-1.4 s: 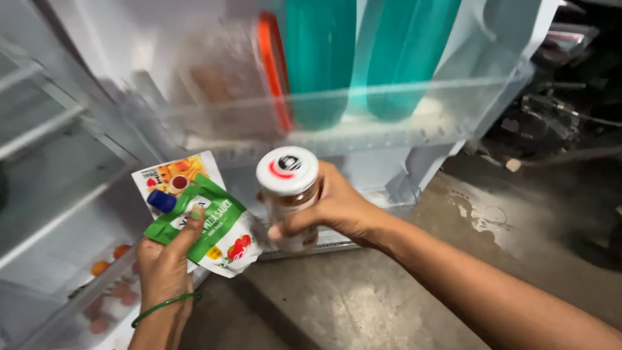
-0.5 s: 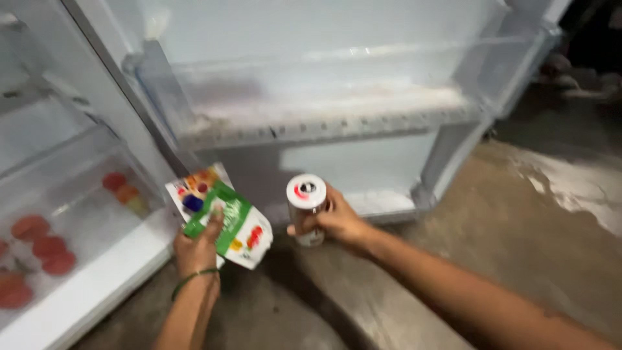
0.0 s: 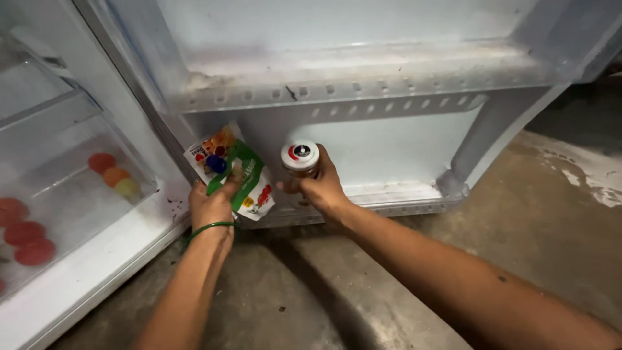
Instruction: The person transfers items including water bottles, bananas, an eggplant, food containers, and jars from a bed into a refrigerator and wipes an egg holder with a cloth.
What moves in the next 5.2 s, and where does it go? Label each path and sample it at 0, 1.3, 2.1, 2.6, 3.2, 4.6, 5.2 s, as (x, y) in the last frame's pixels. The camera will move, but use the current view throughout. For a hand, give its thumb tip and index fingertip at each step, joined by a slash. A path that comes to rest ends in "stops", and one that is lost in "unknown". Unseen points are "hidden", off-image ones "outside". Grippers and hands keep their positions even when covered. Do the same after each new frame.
glass jar with white lid: (302, 170) (240, 193) stops
green and white sauce pouches: (233, 175) (317, 160) (313, 174) (317, 203) (317, 203) hidden hidden
left hand: (238, 167)/(231, 159) (313, 148)/(300, 142) (327, 201)/(307, 170) (285, 135)/(281, 137) unknown
right hand: (282, 187)/(298, 156) (346, 180)/(339, 161) (340, 180)/(341, 153) (319, 115)/(339, 143) unknown

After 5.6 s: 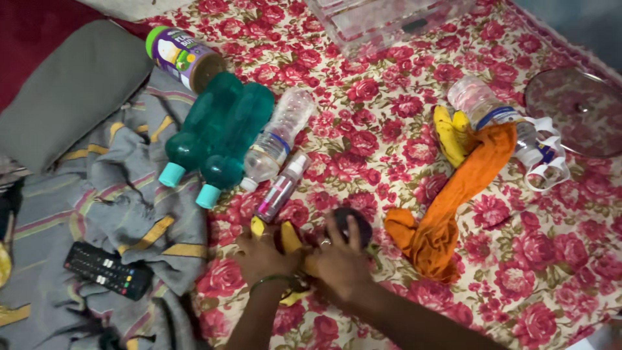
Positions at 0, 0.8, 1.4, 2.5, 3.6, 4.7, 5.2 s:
small bunch of bananas: (292, 251) (395, 235) (497, 245) outside hidden outside outside
round purple eggplant: (350, 227) (351, 232) (352, 236) (582, 111) outside outside outside
left hand: (306, 251)/(266, 233) (382, 186)/(342, 167) (367, 260)/(336, 211) (385, 286)/(363, 245) outside outside outside
right hand: (307, 275)/(310, 256) (379, 237)/(370, 223) (479, 232)/(457, 237) outside outside outside outside

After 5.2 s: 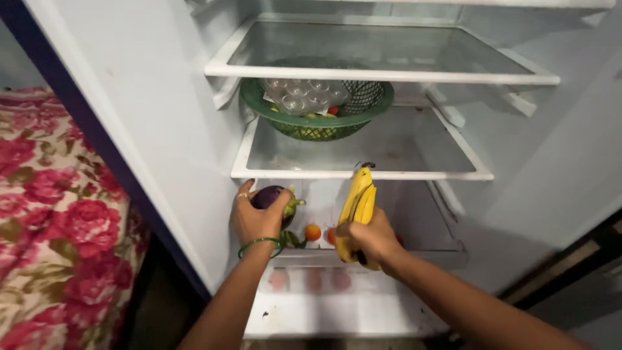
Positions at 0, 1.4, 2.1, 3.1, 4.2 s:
small bunch of bananas: (359, 216) (342, 266) (342, 250) stops
round purple eggplant: (273, 206) hidden (306, 266) hidden hidden
left hand: (290, 191)/(252, 181) (301, 228)/(287, 216) (318, 218)/(302, 203) (330, 229)/(314, 231) unknown
right hand: (339, 229)/(340, 224) (374, 237)/(377, 228) (338, 215)/(342, 212) (369, 216)/(364, 219) unknown

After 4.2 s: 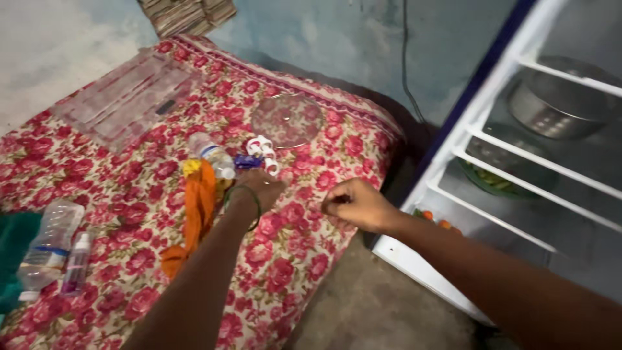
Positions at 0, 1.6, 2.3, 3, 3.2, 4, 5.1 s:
orange cloth: hidden (149, 231) (145, 185) (145, 185) (145, 185) (145, 185) hidden
clear water bottle with white cap: (212, 156) (207, 144) (219, 131) (238, 129) (240, 131) (268, 103) (451, 172)
bunch of plump yellow bananas: (192, 168) (192, 168) (208, 165) (206, 157) (212, 160) (226, 133) (364, 172)
left hand: (285, 189)/(277, 189) (102, 214)/(100, 211) (227, 171)/(214, 158) (245, 160)/(211, 155) (244, 164)/(221, 160) (221, 113)/(229, 114) (363, 129)/(377, 134)
right hand: (326, 206)/(326, 213) (212, 170)/(230, 144) (215, 137)/(224, 125) (227, 145)/(244, 130) (232, 144)/(248, 128) (252, 106)/(272, 89) (427, 164)/(443, 141)

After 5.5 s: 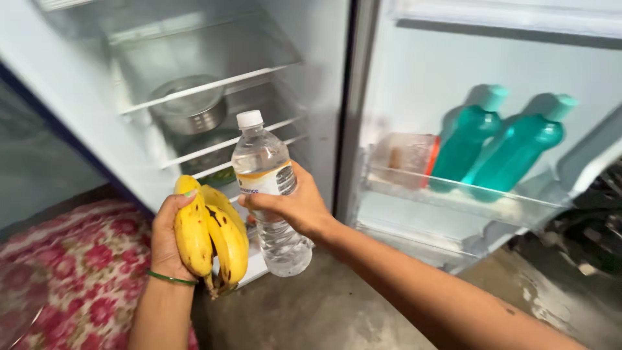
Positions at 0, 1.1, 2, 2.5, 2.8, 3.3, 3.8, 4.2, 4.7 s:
clear water bottle with white cap: (271, 194) (454, 143) (490, 50) (432, 61) (431, 73) (425, 79) (397, 85) (399, 85) (387, 97)
bunch of plump yellow bananas: (210, 234) (348, 167) (375, 120) (348, 128) (352, 135) (356, 139) (364, 145) (368, 163) (352, 160)
left hand: (186, 196)/(206, 192) (345, 124)/(362, 129) (370, 71)/(386, 71) (334, 99)/(349, 95) (336, 110)/(349, 107) (344, 120)/(354, 119) (349, 122)/(363, 119) (350, 140)/(362, 136) (333, 136)/(345, 132)
right hand: (244, 200)/(252, 173) (429, 141)/(454, 121) (463, 57)/(493, 13) (420, 75)/(440, 38) (412, 92)/(437, 51) (407, 89)/(426, 64) (386, 99)/(409, 76) (383, 94)/(404, 82) (371, 112)/(401, 96)

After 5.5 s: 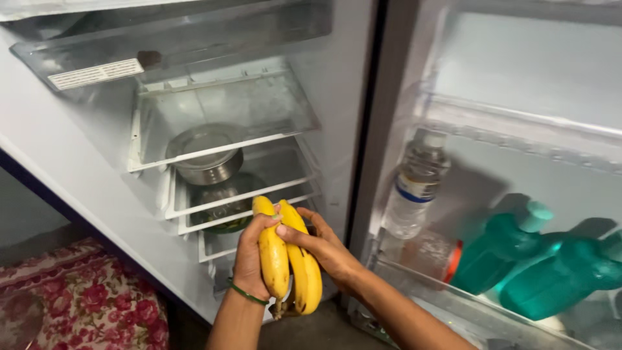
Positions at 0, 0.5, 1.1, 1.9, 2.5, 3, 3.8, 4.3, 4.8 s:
bunch of plump yellow bananas: (288, 256) (259, 259) (267, 224) (277, 202) (284, 180) (283, 182) (274, 255) (268, 258) (265, 262)
left hand: (272, 217)/(284, 209) (251, 228)/(256, 225) (240, 230)/(232, 217) (242, 213)/(243, 197) (246, 208)/(245, 191) (244, 208)/(244, 192) (247, 213)/(245, 203) (260, 268)/(253, 269) (261, 277)/(256, 277)
right hand: (291, 223)/(295, 214) (246, 260)/(248, 236) (261, 240)/(261, 209) (274, 215)/(267, 186) (271, 191)/(267, 164) (275, 193)/(276, 166) (289, 269)/(276, 246) (281, 269)/(267, 251) (273, 271)/(261, 258)

